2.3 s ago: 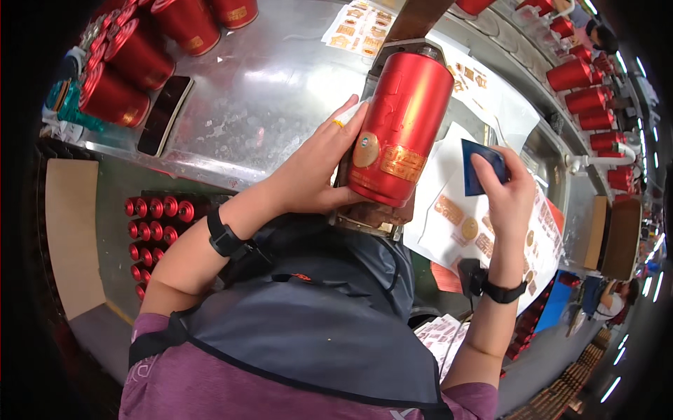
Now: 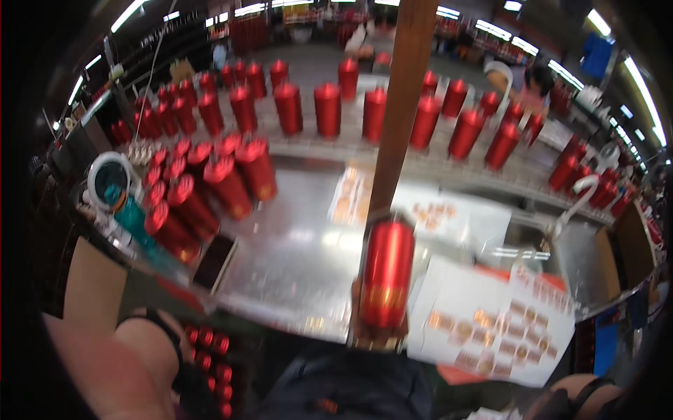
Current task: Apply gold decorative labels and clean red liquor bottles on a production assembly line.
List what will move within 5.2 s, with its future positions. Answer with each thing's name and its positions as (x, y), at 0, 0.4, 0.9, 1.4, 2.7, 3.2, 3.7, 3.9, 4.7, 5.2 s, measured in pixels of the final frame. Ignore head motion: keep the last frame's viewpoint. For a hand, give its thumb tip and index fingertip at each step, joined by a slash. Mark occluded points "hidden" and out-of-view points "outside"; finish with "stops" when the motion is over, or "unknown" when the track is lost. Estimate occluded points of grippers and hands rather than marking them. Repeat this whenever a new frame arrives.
blue squeegee: hidden hidden hidden hidden (602, 402) (574, 352) (421, 323) (418, 324) hidden hidden

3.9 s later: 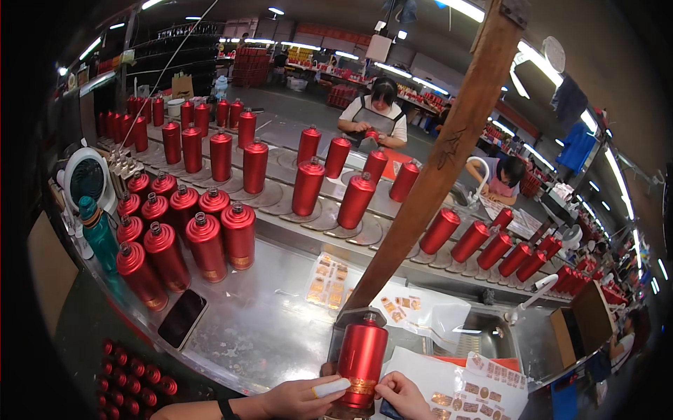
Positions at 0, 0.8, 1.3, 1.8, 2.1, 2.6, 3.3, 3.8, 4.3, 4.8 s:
red liquor bottle with round gold seal: (361, 362) (359, 360) (361, 359) (338, 357) stops
blue squeegee: (390, 409) hidden hidden outside (372, 419) (371, 418) hidden hidden hidden hidden
left hand: (328, 406)/(346, 392) (323, 412)/(341, 406) (337, 415)/(356, 408) (308, 416)/(328, 407) (304, 413)/(322, 403) (284, 381)/(298, 368) outside (285, 414)/(331, 419) (256, 416)/outside (245, 418)/outside
right hand: (374, 388)/(376, 389) (368, 396)/(373, 401) (368, 397)/(374, 401) (364, 397)/(370, 399) (362, 398)/(368, 401) (365, 396)/(366, 397) outside/(307, 419) outside/(300, 416) outside/(287, 414) outside/(283, 419)

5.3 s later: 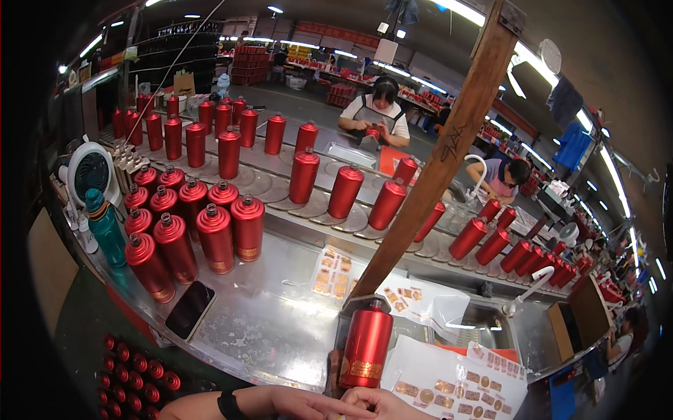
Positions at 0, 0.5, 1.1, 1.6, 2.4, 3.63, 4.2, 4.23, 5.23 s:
left hand: outside/(372, 416) outside (310, 356)/(341, 337) (354, 416)/(344, 332) (384, 418)/(367, 336) (374, 412)/(367, 339) (373, 413)/(374, 339) (373, 415)/(377, 340) (359, 410)/(372, 350)
right hand: outside/(340, 410) (329, 416)/(333, 410) (351, 377)/(353, 365) (342, 365)/(347, 358) (351, 380)/(356, 369) (341, 386)/(343, 376) (342, 387)/(349, 379) (342, 387)/(349, 380) (350, 385)/(353, 375)

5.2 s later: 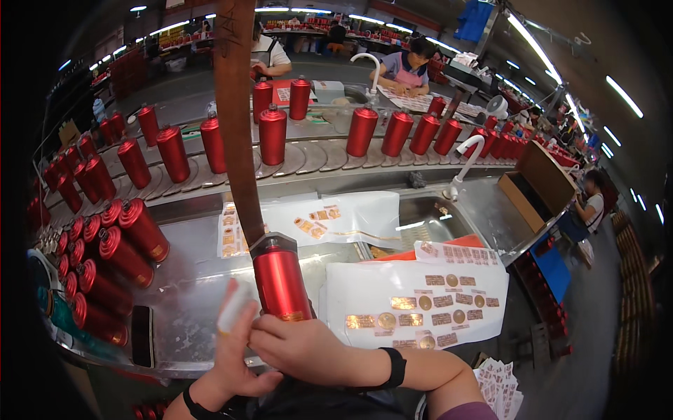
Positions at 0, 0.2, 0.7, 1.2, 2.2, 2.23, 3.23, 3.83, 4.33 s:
blue squeegee: hidden (346, 320) (409, 241) (406, 245) (407, 228) (404, 229) (423, 278) (414, 310) (424, 252)
thin gold decal strip: (364, 234) (364, 234) (364, 234) (357, 233) (335, 222) (327, 226) (306, 290) (339, 302) (346, 260)
left hand: (284, 380)/(254, 309) (231, 341)/(191, 292) (218, 350)/(193, 320) (213, 348)/(191, 320) (201, 335)/(189, 304) (202, 332)/(192, 301) (259, 347)/(264, 322) (293, 347)/(256, 296) (274, 351)/(251, 308)
right hand: (261, 354)/(256, 342) (312, 293)/(309, 280) (389, 234)/(389, 230) (393, 245)/(392, 236) (367, 219)/(370, 222) (363, 221)/(367, 224) (380, 265)/(377, 268) (375, 296)/(371, 293) (390, 248)/(395, 249)

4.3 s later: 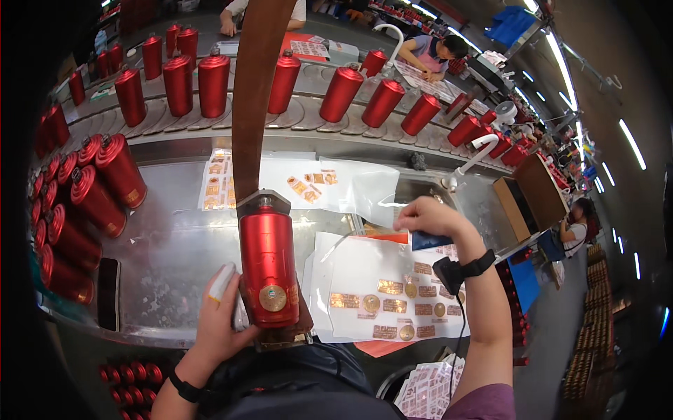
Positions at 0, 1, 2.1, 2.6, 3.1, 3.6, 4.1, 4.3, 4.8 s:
red liquor bottle with round gold seal: (268, 267) (264, 266) (264, 266) (264, 266) (264, 266) (254, 267) stops
blue squeegee: (429, 240) (351, 188) (319, 174) (405, 198) (408, 216) (378, 258) (305, 263) (300, 259) (299, 255)
thin gold decal strip: (349, 235) (323, 258) stops
gold Chinese character decal: (322, 178) (318, 179) hidden (386, 187) (365, 204) (323, 237) (253, 251) stops
left hand: (258, 326)/(239, 277) (203, 322)/(195, 302) (191, 314)/(190, 299) (189, 312)/(190, 299) (187, 315)/(185, 300) (274, 326)/(230, 247) (265, 288)/(221, 229) (268, 271)/(224, 221) (267, 269)/(224, 219)
right hand: (396, 229)/(399, 231) (327, 180)/(331, 172) (307, 168)/(307, 165) (383, 187)/(378, 181) (402, 212)/(403, 207) (350, 235)/(351, 227) (264, 246)/(271, 236) (260, 239)/(270, 229) (258, 232)/(269, 226)

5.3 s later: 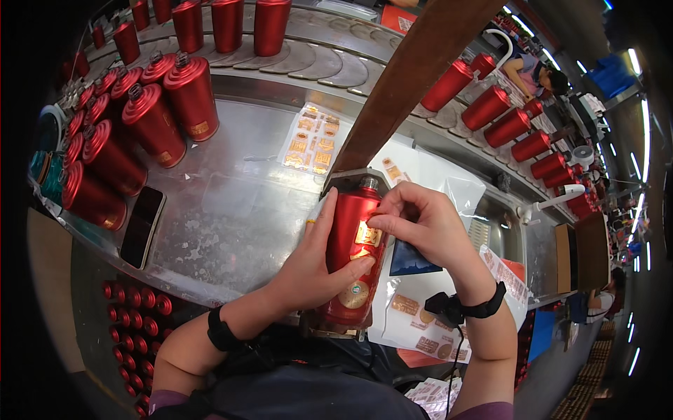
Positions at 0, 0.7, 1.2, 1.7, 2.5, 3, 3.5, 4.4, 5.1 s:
red liquor bottle with round gold seal: (354, 255) (353, 254) (352, 254) (342, 254) stops
blue squeegee: (412, 259) (410, 258) (420, 244) (396, 302) stops
right hand: (373, 223)/(385, 219) (372, 219)/(382, 218) (397, 199)/(406, 191) (374, 259)/(377, 223) (369, 255)/(373, 220) (370, 256)/(376, 220) (372, 255)/(375, 220) (373, 261)/(377, 221) (368, 262)/(377, 220)

